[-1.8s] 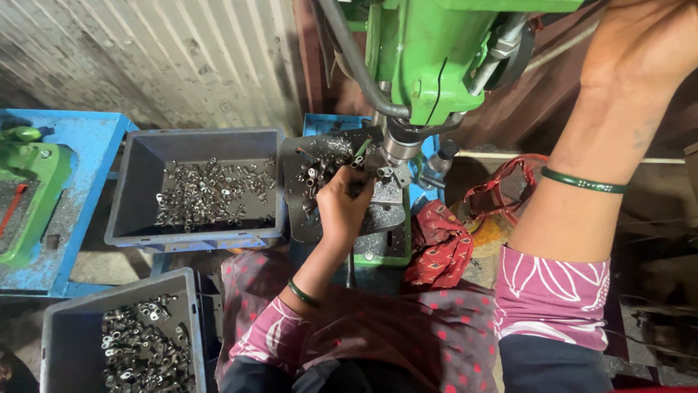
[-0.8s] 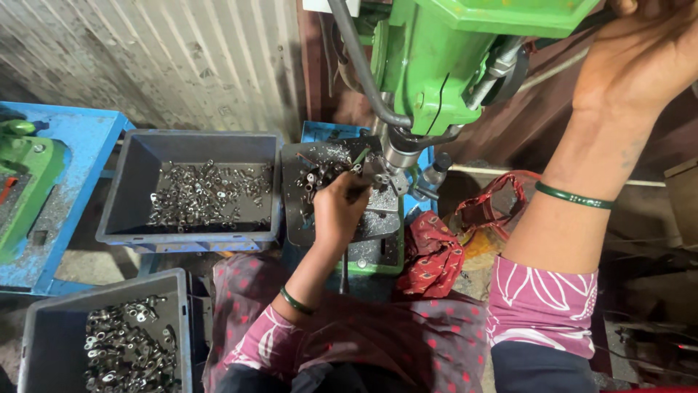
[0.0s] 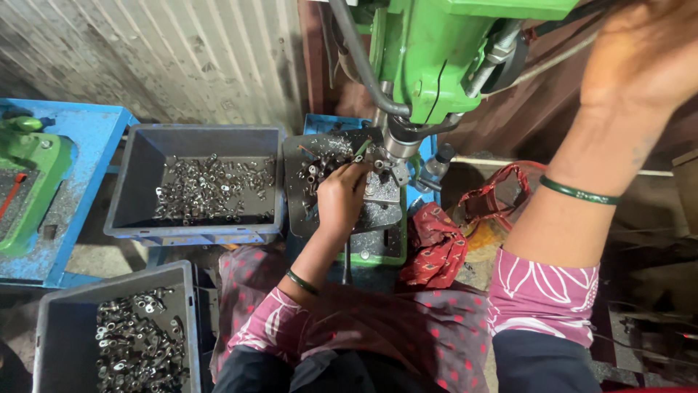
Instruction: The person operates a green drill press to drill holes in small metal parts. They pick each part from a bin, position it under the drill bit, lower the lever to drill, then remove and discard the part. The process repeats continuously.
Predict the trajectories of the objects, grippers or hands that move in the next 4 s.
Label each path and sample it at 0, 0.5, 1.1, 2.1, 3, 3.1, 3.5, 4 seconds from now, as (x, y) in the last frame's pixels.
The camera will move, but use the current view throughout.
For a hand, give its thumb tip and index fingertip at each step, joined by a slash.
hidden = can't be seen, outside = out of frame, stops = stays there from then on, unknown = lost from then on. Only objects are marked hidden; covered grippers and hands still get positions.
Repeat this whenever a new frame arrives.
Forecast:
black drill press feed lever: (591, 11) (592, 103) (588, 121) (594, 129) (612, 15) (614, 15) (616, 58) (596, 120)
left hand: (364, 174)/(365, 167) (374, 189)/(373, 165) (372, 195)/(373, 165) (369, 195)/(371, 164) (368, 181)/(364, 170) (370, 182)/(366, 172) (374, 175)/(370, 157) (377, 188)/(369, 155)
right hand: outside/(674, 23) outside/(639, 155) outside/(618, 177) outside/(636, 187) outside outside outside/(674, 84) outside/(645, 171)

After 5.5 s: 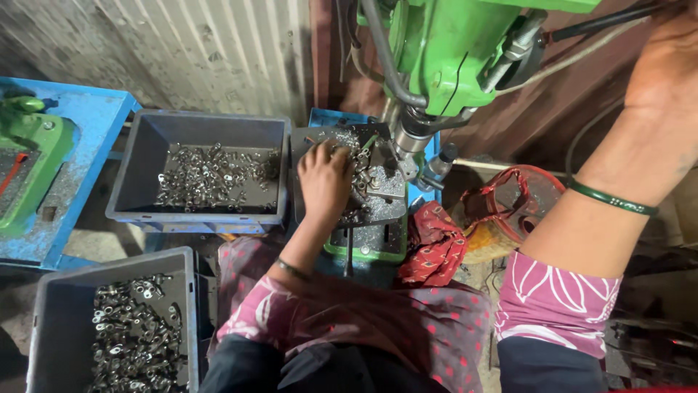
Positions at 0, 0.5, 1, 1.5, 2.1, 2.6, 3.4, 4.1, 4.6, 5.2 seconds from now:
black drill press feed lever: (627, 16) (628, 17) (621, 21) (602, 126) (609, 112) (624, 23) (622, 35) (594, 129) (635, 29) (635, 25)
small metal eyelet part: hidden (344, 150) (389, 161) (385, 162) (386, 163) (377, 164) (384, 162) (382, 159) (385, 160) hidden
left hand: (353, 163)/(342, 149) (350, 159)/(345, 149) (388, 170)/(381, 157) (383, 169)/(377, 158) (377, 169)/(378, 159) (370, 169)/(368, 160) (376, 171)/(376, 160) (369, 170)/(375, 150) (366, 162)/(369, 157) (366, 174)/(360, 164)
right hand: outside outside outside outside/(644, 183) outside/(666, 153) outside outside/(697, 64) outside/(629, 185) outside outside

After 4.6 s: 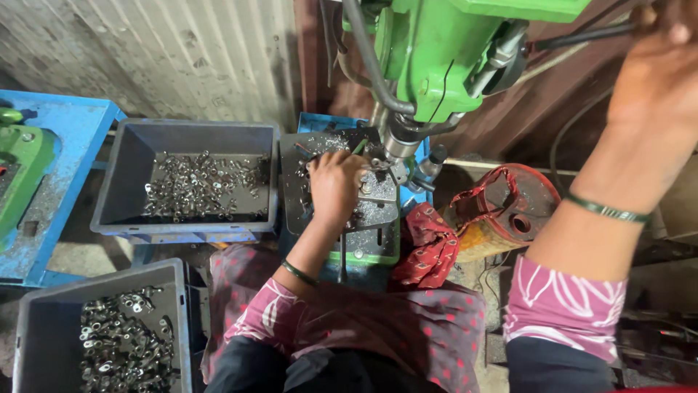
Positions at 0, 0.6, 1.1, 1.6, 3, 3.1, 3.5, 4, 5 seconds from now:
black drill press feed lever: (614, 31) (614, 26) (607, 30) (605, 30) (612, 47) (610, 13) (608, 9) (603, 22) (593, 116)
small metal eyelet part: hidden hidden (351, 165) (375, 164) (379, 164) (380, 164) (372, 168) (379, 164) (376, 163)
left hand: (356, 166)/(360, 161) (357, 177)/(351, 168) (357, 174)/(345, 158) (377, 176)/(363, 165) (357, 167)/(357, 165) (370, 164)/(365, 171) (365, 174)/(362, 165) (372, 175)/(371, 162) (372, 172)/(363, 157)
right hand: outside/(696, 46) outside/(690, 26) outside/(676, 48) outside/(678, 57) outside/(689, 62) outside outside/(686, 15) outside/(682, 25) outside/(638, 161)

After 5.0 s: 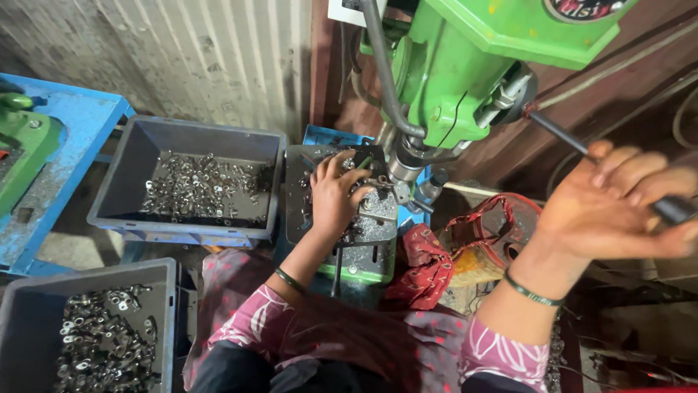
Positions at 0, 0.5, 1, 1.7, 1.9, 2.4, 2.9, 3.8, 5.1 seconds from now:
black drill press feed lever: (592, 155) (611, 76) (615, 76) (606, 77) (606, 78) (584, 165) (580, 165) (598, 58) (586, 157)
small metal eyelet part: hidden hidden (348, 158) (379, 186) (379, 185) stops
left hand: (373, 189)/(366, 174) (307, 162)/(288, 151) (343, 170)/(340, 162) (379, 200)/(360, 190) (381, 197)/(365, 188) (380, 191)/(370, 180) (370, 199)/(373, 180) (362, 190)/(364, 180) (369, 192)/(365, 177)
right hand: outside/(633, 202) outside/(653, 97) outside/(653, 98) outside/(655, 103) outside/(658, 106) (690, 228)/(619, 214) (684, 239)/(614, 217) outside/(656, 78) outside/(628, 197)

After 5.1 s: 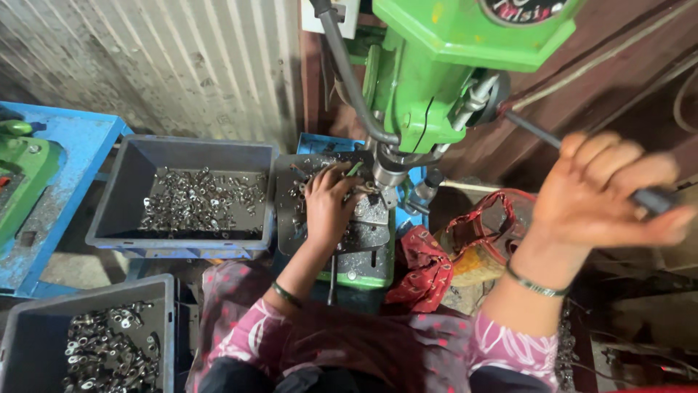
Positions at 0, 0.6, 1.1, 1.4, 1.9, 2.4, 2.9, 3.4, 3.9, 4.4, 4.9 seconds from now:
black drill press feed lever: (573, 152) (588, 75) (590, 77) (591, 76) (591, 84) (590, 119) (578, 153) (609, 83) (605, 71) (602, 74) (590, 122)
small metal eyelet part: hidden hidden (344, 202) (373, 187) (375, 188) (374, 186) (375, 183) (378, 184) (370, 188) (374, 192) (376, 186)
left hand: (363, 197)/(358, 182) (304, 205)/(294, 185) (343, 210)/(336, 191) (367, 197)/(368, 178) (372, 198)/(370, 180) (366, 193)/(367, 180) (367, 194)/(371, 179) (374, 186)/(370, 186) (366, 194)/(360, 185) (373, 203)/(367, 193) (370, 199)/(368, 177)
right hand: outside/(618, 190) outside/(626, 104) outside/(626, 105) outside/(633, 104) outside/(632, 117) outside/(629, 172) (696, 215)/(617, 203) outside/(662, 114) outside/(650, 92) outside/(638, 94) outside/(633, 169)

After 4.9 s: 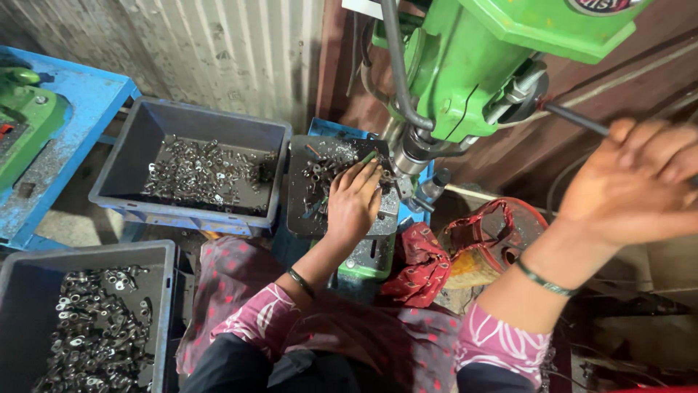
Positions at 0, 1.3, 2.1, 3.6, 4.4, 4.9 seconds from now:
black drill press feed lever: (611, 134) (623, 88) (625, 91) (594, 168) (626, 81) (626, 81)
small metal eyelet part: hidden hidden (385, 181) (384, 177) (364, 181) (385, 177)
left hand: (378, 190)/(379, 167) (330, 170)/(325, 152) (380, 191)/(374, 174) (343, 180)/(325, 152) (359, 183)/(357, 177) (381, 186)/(380, 173)
right hand: outside/(647, 185) outside/(678, 117) outside/(690, 121) (695, 251)/(622, 223) outside outside

